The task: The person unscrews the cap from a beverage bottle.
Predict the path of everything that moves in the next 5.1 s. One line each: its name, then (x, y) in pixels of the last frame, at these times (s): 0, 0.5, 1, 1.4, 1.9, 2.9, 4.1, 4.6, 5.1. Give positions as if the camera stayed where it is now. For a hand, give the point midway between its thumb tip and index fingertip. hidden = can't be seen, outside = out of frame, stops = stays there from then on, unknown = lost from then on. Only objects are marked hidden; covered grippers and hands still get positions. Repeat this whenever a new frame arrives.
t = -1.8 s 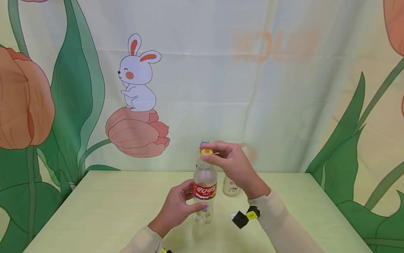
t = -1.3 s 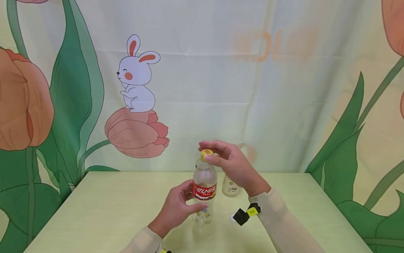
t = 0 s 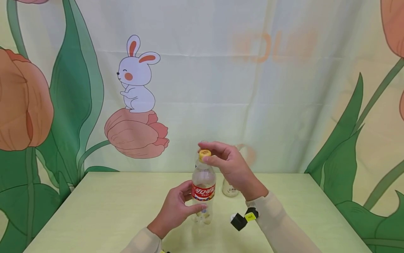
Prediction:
clear Coca-Cola bottle with red label: (203, 190) (204, 190) (203, 190) (203, 190) (203, 190) (202, 190) (201, 190) (197, 189) (182, 179)
yellow bottle cap: (205, 155) (206, 154) (204, 154) (205, 154) (204, 154) (204, 153) (203, 154) (200, 153) (195, 158)
left hand: (201, 186) (201, 186) (201, 185) (200, 185) (200, 185) (200, 185) (199, 185) (195, 184) (183, 176)
right hand: (197, 150) (198, 153) (196, 149) (197, 148) (197, 152) (197, 152) (195, 152) (193, 149) (188, 155)

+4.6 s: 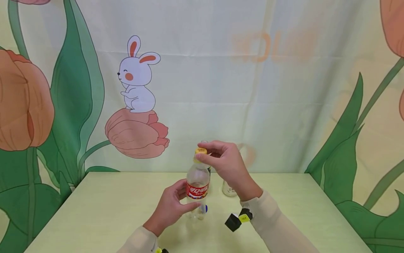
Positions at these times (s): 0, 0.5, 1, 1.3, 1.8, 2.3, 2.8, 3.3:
clear Coca-Cola bottle with red label: (198, 188) (183, 179) (172, 171) (170, 168) stops
yellow bottle cap: (201, 153) (195, 158) (182, 182) (174, 194) (167, 207) stops
left hand: (195, 184) (183, 175) (173, 168) stops
right hand: (193, 149) (189, 155) (177, 177) (170, 188) (165, 200) stops

